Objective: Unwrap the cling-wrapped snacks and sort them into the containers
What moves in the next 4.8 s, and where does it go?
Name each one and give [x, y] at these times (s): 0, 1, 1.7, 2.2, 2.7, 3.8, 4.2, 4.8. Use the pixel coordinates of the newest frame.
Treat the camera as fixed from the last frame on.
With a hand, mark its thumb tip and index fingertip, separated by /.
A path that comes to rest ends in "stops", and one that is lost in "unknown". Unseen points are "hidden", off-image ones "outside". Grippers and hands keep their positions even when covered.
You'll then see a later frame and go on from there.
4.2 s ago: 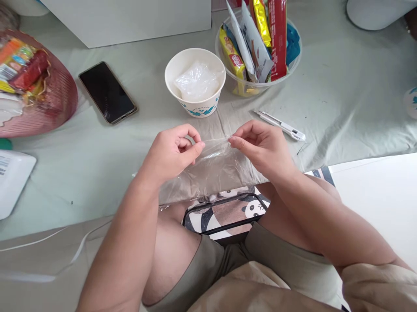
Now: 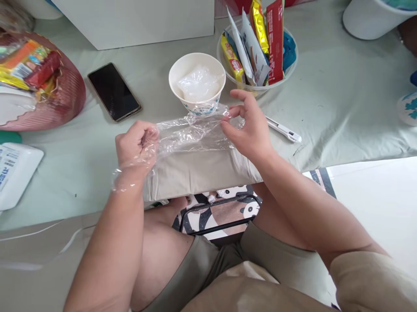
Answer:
clear cling film sheet: [189, 139] [178, 161] [176, 156] stops
left hand: [156, 125]/[152, 136] [212, 160]/[209, 142] [220, 175]/[219, 147] stops
right hand: [223, 124]/[223, 97] [226, 172]/[231, 177] [215, 132]/[220, 136] [224, 129]/[224, 122] [224, 136]/[225, 129] [237, 134]/[238, 128] [232, 149]/[231, 143] [228, 140]/[235, 149]

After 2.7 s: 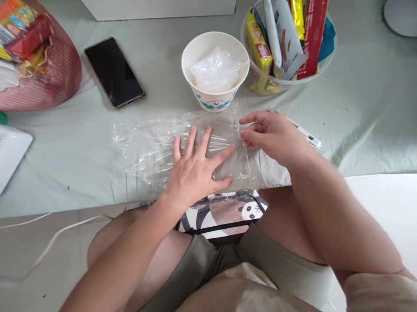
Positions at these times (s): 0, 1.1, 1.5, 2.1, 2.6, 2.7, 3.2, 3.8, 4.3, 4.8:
clear cling film sheet: [182, 152] [181, 151] [182, 152] [184, 153] [182, 154] [184, 153] [182, 152] [180, 154] [179, 153] [207, 155]
left hand: [227, 178]/[231, 148] [227, 177]/[231, 150] [227, 177]/[231, 149] [226, 176]/[231, 149] [226, 177]/[230, 149] [226, 177]/[230, 150] [226, 177]/[230, 150] [226, 179]/[230, 149] [225, 176]/[227, 142] [160, 149]/[138, 141]
right hand: [238, 134]/[239, 126] [252, 133]/[254, 127] [244, 149]/[243, 143] [242, 139]/[249, 149] [236, 126]/[245, 115] [245, 121]/[255, 111] [229, 110]/[232, 108] [241, 147]/[243, 132] [246, 161]/[253, 154] [260, 135]/[265, 129]

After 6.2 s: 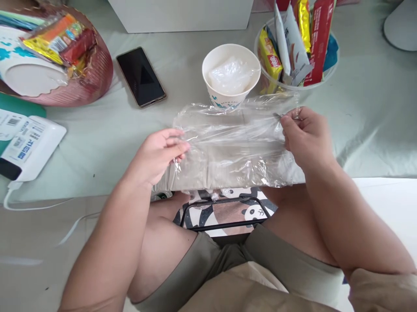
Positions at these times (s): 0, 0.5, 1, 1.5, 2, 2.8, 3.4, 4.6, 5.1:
clear cling film sheet: [231, 146] [232, 148] [270, 130] [230, 140] [216, 145] [223, 154] [220, 150] [220, 164] [210, 165]
left hand: [188, 142]/[179, 130] [175, 126]/[166, 116] [200, 135]/[207, 133] [159, 115]/[139, 100] [173, 119]/[155, 100] [178, 132]/[174, 120] [194, 149]/[163, 94] [182, 164]/[178, 156] [185, 162]/[178, 147]
right hand: [276, 117]/[285, 125] [289, 104]/[298, 119] [341, 109]/[317, 119] [318, 99]/[312, 102] [273, 146]/[287, 92] [271, 138]/[270, 118] [273, 146]/[279, 110] [266, 171]/[276, 141] [238, 160]/[239, 159]

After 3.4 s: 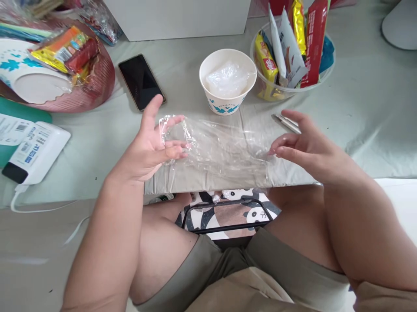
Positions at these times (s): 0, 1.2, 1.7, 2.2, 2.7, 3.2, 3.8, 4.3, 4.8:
clear cling film sheet: [218, 152] [219, 166] [209, 167] [229, 143] [229, 157] [230, 192] [231, 163] [233, 169] [233, 168]
left hand: [192, 151]/[162, 98] [182, 166]/[178, 158] [185, 164]/[177, 150] [228, 167]/[231, 163] [223, 165]/[225, 156] [213, 161]/[218, 167] [222, 159]/[215, 129] [225, 154]/[227, 152] [212, 152]/[219, 160]
right hand: [272, 147]/[277, 111] [265, 173]/[276, 142] [237, 162]/[238, 161] [242, 169]/[250, 169] [244, 162]/[239, 152] [243, 173]/[242, 172] [242, 164]/[248, 145] [249, 157]/[245, 151] [260, 167]/[250, 172]

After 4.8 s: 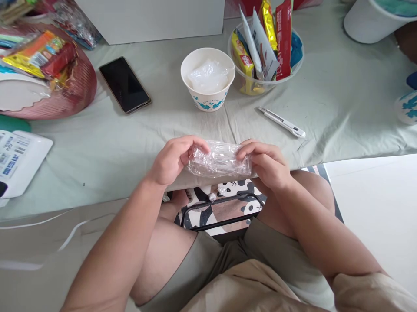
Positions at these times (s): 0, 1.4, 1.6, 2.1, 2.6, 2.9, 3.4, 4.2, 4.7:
clear cling film sheet: [220, 160] [228, 154] [232, 153] [209, 73] hidden hidden hidden hidden hidden
white paper bowl with teal leaf print: [208, 79] [208, 79] [208, 79] [208, 79] [208, 79] [208, 79] [196, 78] [317, 41] [389, 19]
clear plastic tub of snack packets: [266, 57] [266, 57] [266, 57] [266, 57] [266, 57] [265, 55] [263, 52] [407, 52] outside
left hand: [198, 147]/[206, 155] [223, 162]/[220, 144] [214, 149]/[211, 132] [201, 138]/[198, 130] [201, 135]/[197, 130] [175, 112]/[160, 98] [198, 104]/[183, 96] unknown
right hand: [246, 157]/[236, 163] [227, 163]/[233, 143] [237, 155]/[237, 150] [218, 68]/[204, 54] unknown

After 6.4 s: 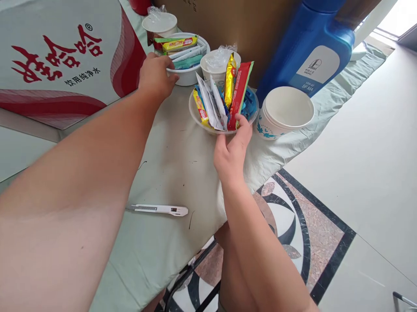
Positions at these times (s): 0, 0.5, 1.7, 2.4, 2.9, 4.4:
white paper bowl with teal leaf print: [220, 67] [220, 67] [223, 65] [209, 58] [194, 49] [194, 49]
clear plastic tub of snack packets: [223, 105] [233, 116] [233, 115] [228, 107] [209, 84] [53, 169]
white plastic tub of snack packets: [184, 57] [187, 51] [172, 44] stops
left hand: [176, 86]/[174, 72] [184, 77]/[199, 69] [192, 88]/[208, 61] [187, 91]/[196, 88] [176, 96]/[176, 82] outside
right hand: [225, 138]/[233, 117] [232, 148]/[230, 138] [237, 143]/[239, 137] [216, 132]/[234, 117] [206, 104]/[221, 92] [101, 252]/[99, 253]

